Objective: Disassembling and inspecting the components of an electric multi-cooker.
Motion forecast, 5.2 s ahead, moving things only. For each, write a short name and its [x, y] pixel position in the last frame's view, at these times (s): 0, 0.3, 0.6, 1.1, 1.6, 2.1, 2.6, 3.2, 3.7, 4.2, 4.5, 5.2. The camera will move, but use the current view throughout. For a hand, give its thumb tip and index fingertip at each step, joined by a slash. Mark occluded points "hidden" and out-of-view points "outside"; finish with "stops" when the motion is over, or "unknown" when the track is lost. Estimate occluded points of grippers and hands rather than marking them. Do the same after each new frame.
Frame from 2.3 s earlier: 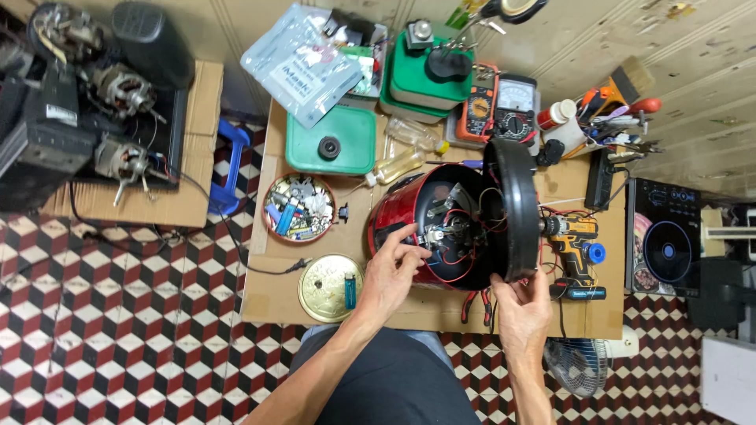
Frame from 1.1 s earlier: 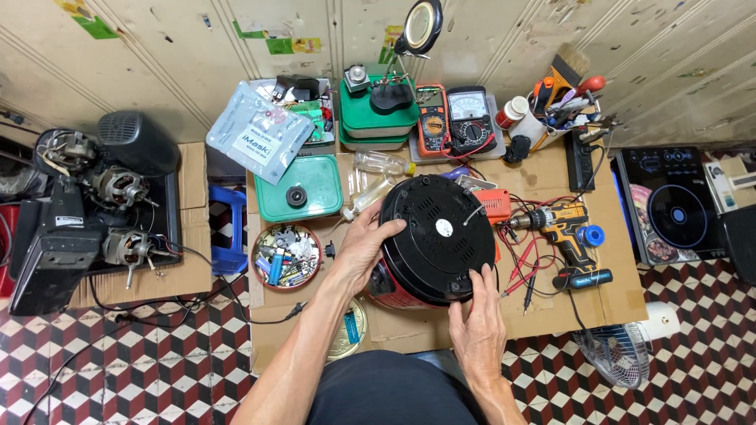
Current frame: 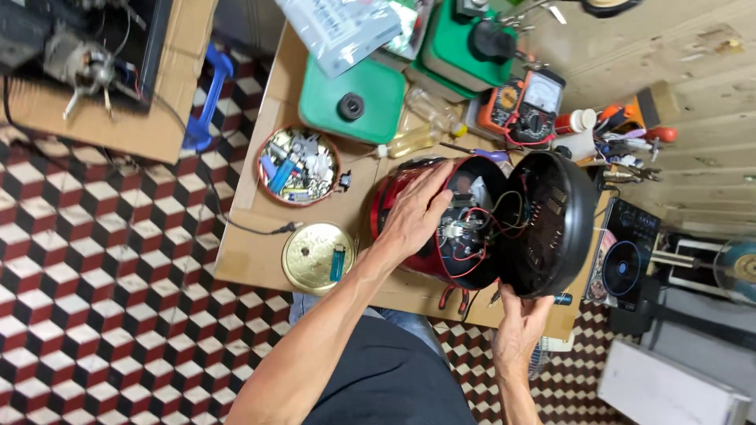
red multi-cooker body: [437, 221] [443, 225] [444, 223] [470, 225] [482, 234] [480, 239] [474, 240] [473, 242] [472, 242] [473, 240] [471, 242] [431, 255]
black round cooker base cover: [546, 224] [549, 228] [555, 234] [550, 250] [535, 253] [545, 255] [534, 253] [550, 255] [550, 258] [550, 259] [545, 257] [515, 279]
left hand: [448, 194]/[447, 162] [417, 199]/[381, 184] [421, 200]/[377, 187] [456, 229]/[398, 193] [471, 250]/[407, 207] [466, 259]/[414, 218] [457, 266]/[414, 221] [453, 269]/[406, 221] [456, 267]/[405, 220] [455, 267]/[409, 220] [448, 258]/[406, 221] [440, 231]/[404, 244]
right hand: [508, 285]/[528, 274] [511, 290]/[538, 273] [507, 292]/[524, 282] [509, 299]/[517, 299] [505, 297]/[508, 293] [509, 296]/[510, 291] [493, 294]/[494, 289] [541, 311]/[561, 298] [529, 314]/[553, 299] [527, 314]/[549, 300] [520, 314]/[535, 302] [471, 308]/[467, 306]

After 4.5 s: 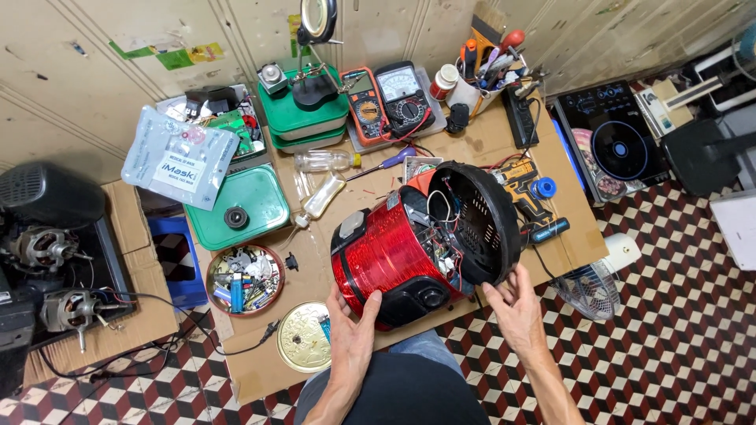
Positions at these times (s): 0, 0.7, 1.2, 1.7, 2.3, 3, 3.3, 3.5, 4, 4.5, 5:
red multi-cooker body: [396, 261] [407, 267] [415, 277] [411, 271] stops
black round cooker base cover: [476, 222] [491, 243] [500, 236] [501, 228] [506, 224] [503, 224] [500, 220] [496, 221] [496, 213] [491, 215] [486, 217]
left hand: [376, 293]/[337, 280] [358, 275]/[344, 301] [462, 201]/[471, 152] [467, 199]/[471, 177] [459, 197]/[456, 182] [460, 207]/[470, 173] [455, 199]/[464, 172] [449, 195]/[453, 176] [440, 196]/[457, 170] [437, 196]/[444, 177] [430, 195]/[440, 176]
right hand: [485, 287]/[499, 264] [470, 295]/[468, 295] [481, 296]/[475, 300] [476, 292]/[470, 292] [474, 289]/[468, 279] [472, 289]/[466, 277] [468, 299]/[464, 278] [471, 297]/[465, 275] [470, 294]/[462, 278] [469, 296]/[462, 278] [487, 287]/[463, 280]

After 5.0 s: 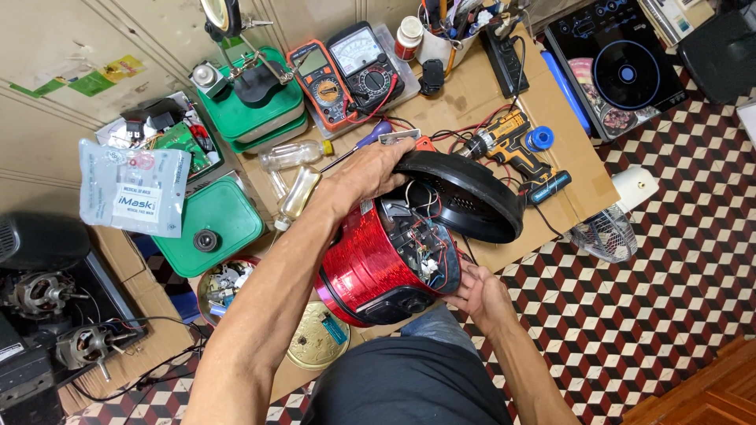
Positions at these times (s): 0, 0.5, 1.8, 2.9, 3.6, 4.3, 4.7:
red multi-cooker body: [385, 262] [381, 264] [377, 270] [376, 282] [363, 283] [367, 281] [364, 289]
black round cooker base cover: [463, 196] [461, 203] [388, 257] [376, 270] stops
left hand: [399, 180]/[406, 157] [395, 182]/[402, 163] [300, 257]/[318, 231] [298, 297]/[295, 268] [354, 335]/[289, 293] [351, 338]/[293, 291] [280, 322]/[289, 283]
right hand: [477, 266]/[453, 259] [525, 206]/[489, 208] [442, 250]/[425, 242] [433, 247]/[440, 234] [436, 246]/[440, 238] [435, 260]/[439, 250] [444, 247]/[443, 244]

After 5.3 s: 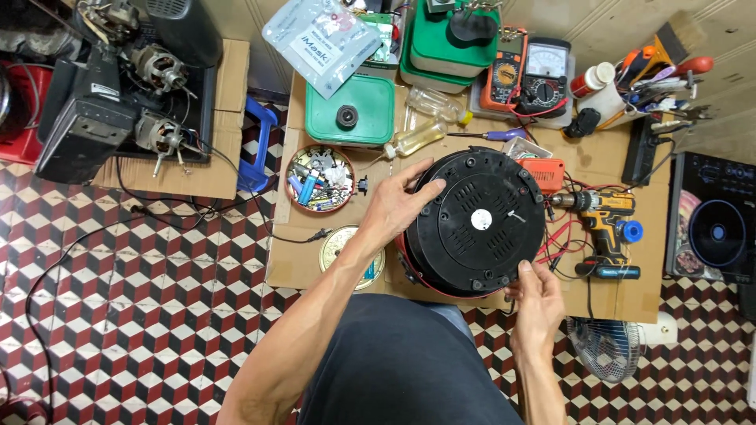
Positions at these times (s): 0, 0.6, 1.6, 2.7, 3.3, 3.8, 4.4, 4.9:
red multi-cooker body: [455, 234] [447, 229] [421, 215] [476, 214] [485, 216] [468, 219] [449, 221] [446, 223]
black round cooker base cover: [481, 220] [486, 210] [471, 186] [478, 202] [487, 208] [463, 219] [443, 229] [441, 230]
left hand: [440, 187]/[431, 160] [402, 194]/[401, 171] [419, 189]/[407, 173] [425, 193]/[406, 174] [448, 195]/[416, 180] [413, 211]/[393, 194] [384, 226]/[370, 211] [381, 230]/[368, 214]
right hand: [523, 266]/[526, 263] [472, 275]/[489, 244] [476, 241]/[495, 212] [535, 188]/[538, 178] [547, 193]/[543, 191] [523, 210]/[521, 206] [502, 227]/[506, 216] [511, 215]/[500, 204]

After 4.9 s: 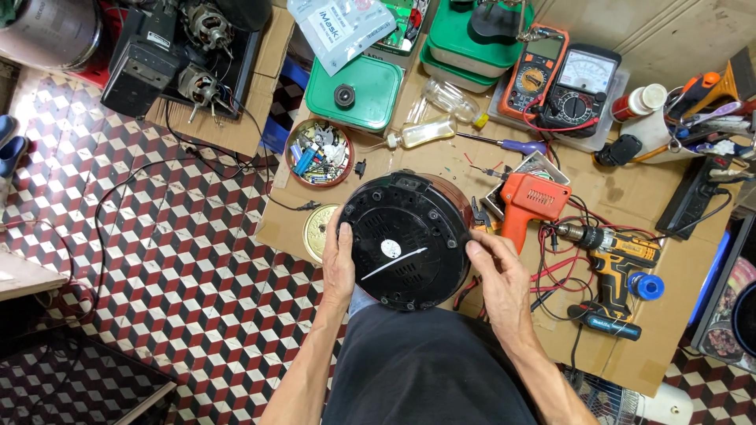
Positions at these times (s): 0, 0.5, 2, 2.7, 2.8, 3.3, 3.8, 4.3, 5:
red multi-cooker body: [410, 236] [410, 239] [396, 224] [388, 217] [390, 217] [395, 216] [401, 219] [402, 230] [425, 238]
black round cooker base cover: [403, 242] [403, 245] [473, 217] [558, 206] [558, 207] [546, 213] [497, 220] [454, 231] [430, 232]
left hand: [344, 225]/[345, 206] [342, 228]/[341, 208] [371, 230]/[362, 209] [404, 225]/[381, 196] [408, 226]/[386, 198] [409, 226]/[390, 198] [380, 230]/[376, 207] [356, 241]/[361, 225] [392, 232]/[360, 198]
right hand: [474, 247]/[472, 233] [460, 249]/[467, 230] [518, 221]/[500, 218] [542, 219]/[528, 217] [539, 220]/[526, 218] [523, 216]/[512, 212] [531, 218]/[510, 215] [515, 228]/[503, 223] [497, 239]/[497, 232]

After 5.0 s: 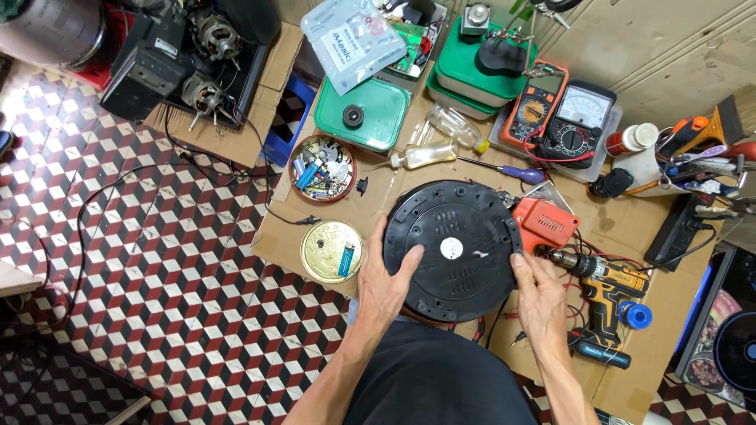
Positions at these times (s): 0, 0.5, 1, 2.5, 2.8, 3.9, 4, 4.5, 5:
red multi-cooker body: [446, 256] [446, 257] [443, 257] [433, 247] [427, 252] [444, 254] stops
black round cooker base cover: [452, 250] [447, 254] [438, 266] [419, 271] [418, 274] [452, 259] stops
left hand: [418, 249]/[383, 215] [411, 237]/[384, 216] [398, 237]/[385, 222] [376, 242]/[367, 221] [381, 241]/[372, 218] [401, 243]/[393, 216] [400, 241]/[391, 221] [399, 240]/[393, 215] [406, 236]/[401, 208]
right hand: [517, 259]/[516, 251] [512, 266]/[517, 254] [500, 280]/[510, 264] [469, 286]/[491, 254] [469, 286]/[482, 250] [501, 254]/[516, 234] [501, 252]/[516, 240] [507, 237]/[512, 232] [514, 234]/[502, 231]

